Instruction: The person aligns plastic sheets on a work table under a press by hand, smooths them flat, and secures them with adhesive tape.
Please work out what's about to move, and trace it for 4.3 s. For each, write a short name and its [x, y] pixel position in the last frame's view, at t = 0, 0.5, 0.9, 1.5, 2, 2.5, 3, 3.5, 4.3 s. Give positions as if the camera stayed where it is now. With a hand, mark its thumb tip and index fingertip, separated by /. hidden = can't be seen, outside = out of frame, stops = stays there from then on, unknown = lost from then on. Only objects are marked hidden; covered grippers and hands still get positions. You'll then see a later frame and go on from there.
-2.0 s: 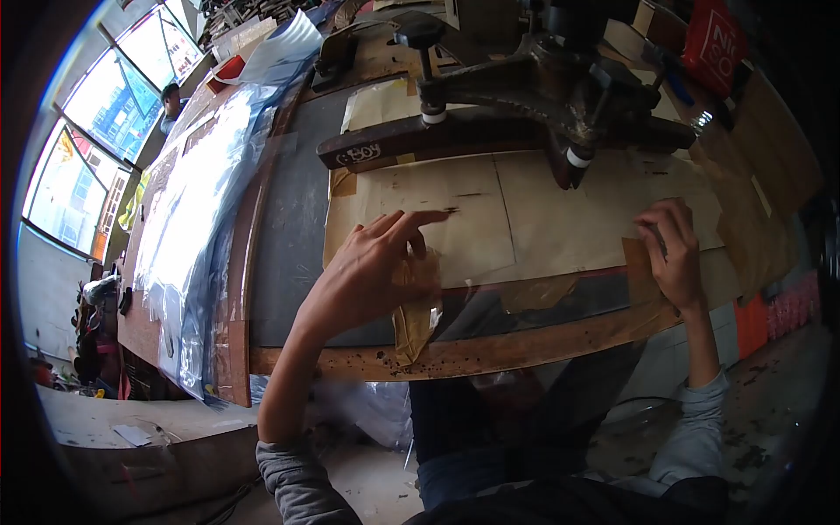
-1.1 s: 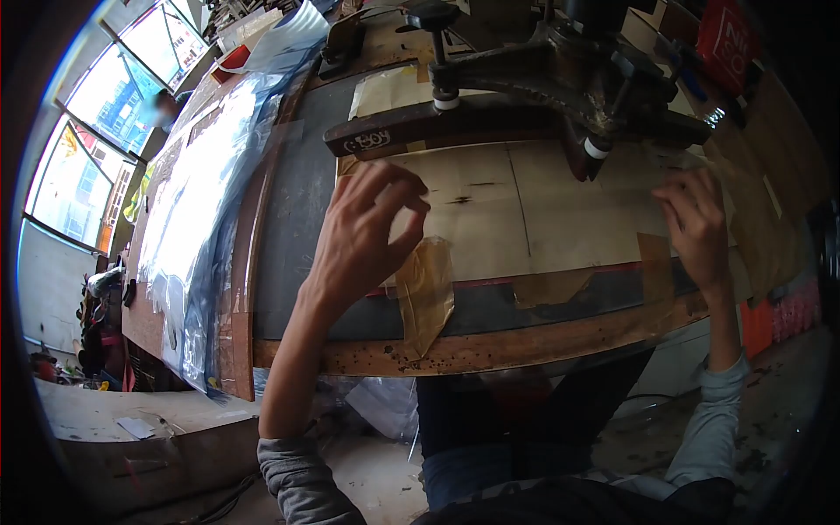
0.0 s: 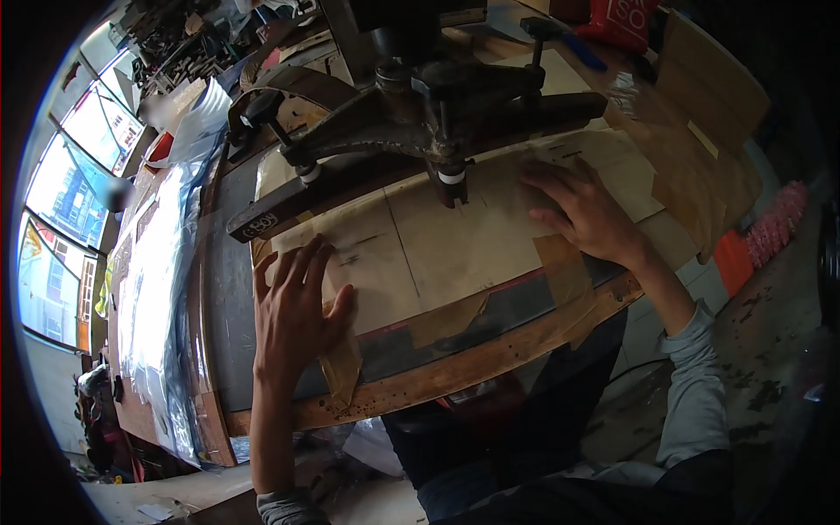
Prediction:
clear plastic sheet: [449, 260] [437, 271] [435, 263] [430, 261] [433, 260] [437, 259] [444, 255] [444, 253] [434, 259]
left hand: [345, 287]/[327, 247] [369, 296]/[349, 252] [373, 300]/[346, 251] [363, 293]/[343, 253] [356, 280]/[339, 240] [348, 275]/[334, 232] [346, 278]/[346, 239] [357, 283]/[346, 237] [356, 282]/[341, 241]
right hand: [532, 215]/[525, 174] [545, 226]/[550, 191] [545, 215]/[544, 183] [543, 216]/[543, 186] [537, 222]/[535, 178] [537, 214]/[531, 176] [542, 201]/[533, 181] [542, 192]/[533, 174] [548, 193]/[535, 175]

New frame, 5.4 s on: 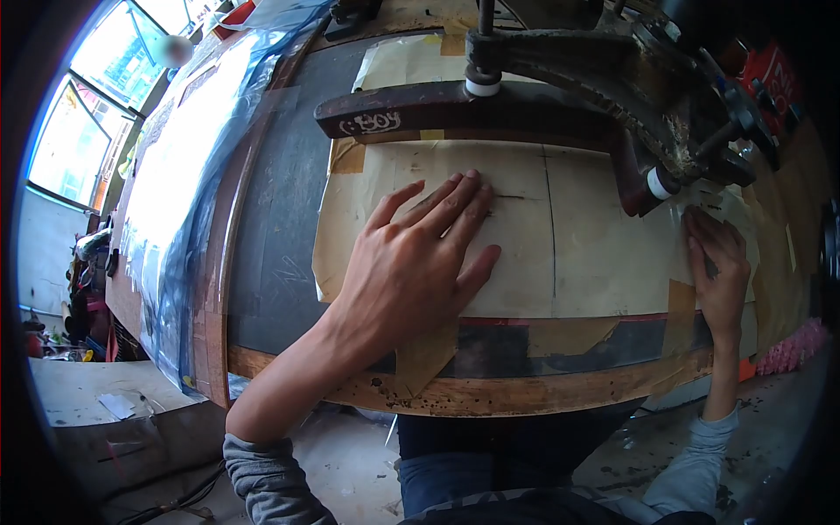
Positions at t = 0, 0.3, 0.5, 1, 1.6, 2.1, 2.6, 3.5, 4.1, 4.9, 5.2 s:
clear plastic sheet: [571, 249] [573, 249] [573, 251] [572, 251] [568, 252] [574, 243] [567, 234] [557, 233] [577, 265] stops
right hand: [697, 241]/[690, 215] [698, 239]/[692, 215] [698, 239]/[692, 215] [695, 238]/[693, 219] [698, 245]/[696, 226] [698, 244]/[696, 229] [693, 235]/[692, 212] [690, 235]/[690, 226] [636, 405]/[655, 356] [635, 398]/[654, 356] unknown

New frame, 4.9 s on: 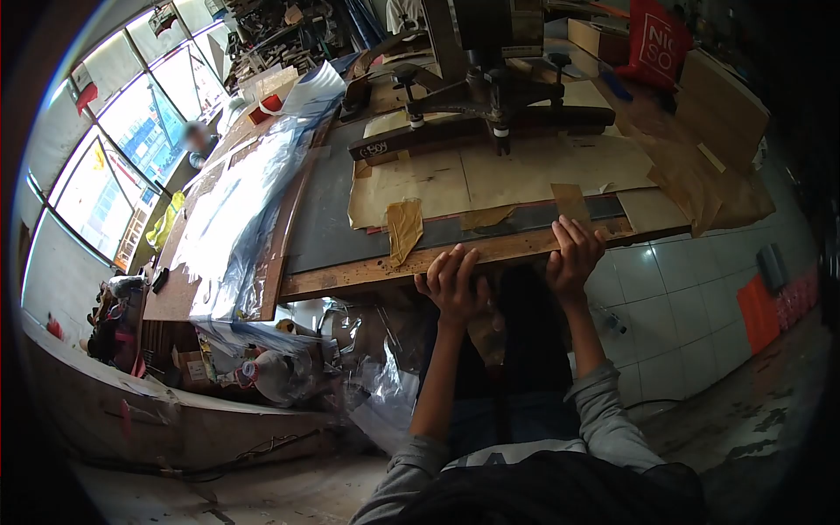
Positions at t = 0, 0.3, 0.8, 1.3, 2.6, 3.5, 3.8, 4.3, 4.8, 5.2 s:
clear plastic sheet: [486, 192] [486, 192] [486, 192] [486, 192] [486, 192] [486, 192] [487, 188] [478, 169] outside outside
left hand: [481, 272]/[474, 250] [479, 271]/[471, 251] [478, 270]/[471, 252] [478, 271]/[471, 251] [414, 274]/[412, 259] [367, 222]/[363, 215] [435, 225]/[404, 192] [372, 173]/[366, 166] [287, 4]/[284, 5] [302, 15]/[307, 23]

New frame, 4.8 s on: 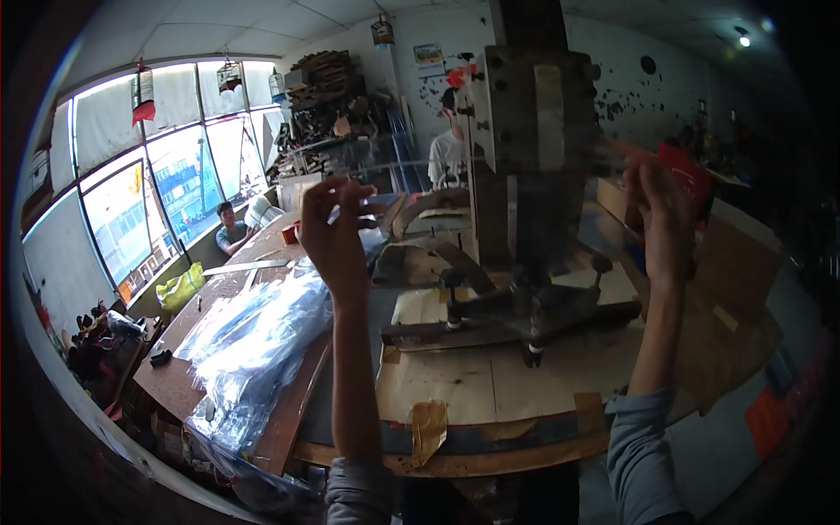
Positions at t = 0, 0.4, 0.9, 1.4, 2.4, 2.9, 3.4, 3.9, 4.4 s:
clear plastic sheet: [492, 190] [487, 204] [397, 214] [315, 242] [305, 272] hidden hidden hidden hidden
left hand: [349, 184]/[344, 178] [361, 196]/[364, 201] [268, 216]/[266, 212] [211, 254]/[201, 249] [212, 268]/[208, 269] unknown
right hand: [642, 165]/[629, 161] [618, 181]/[606, 190] [535, 207]/[527, 210] [433, 217]/[433, 219] [414, 297]/[432, 282] unknown

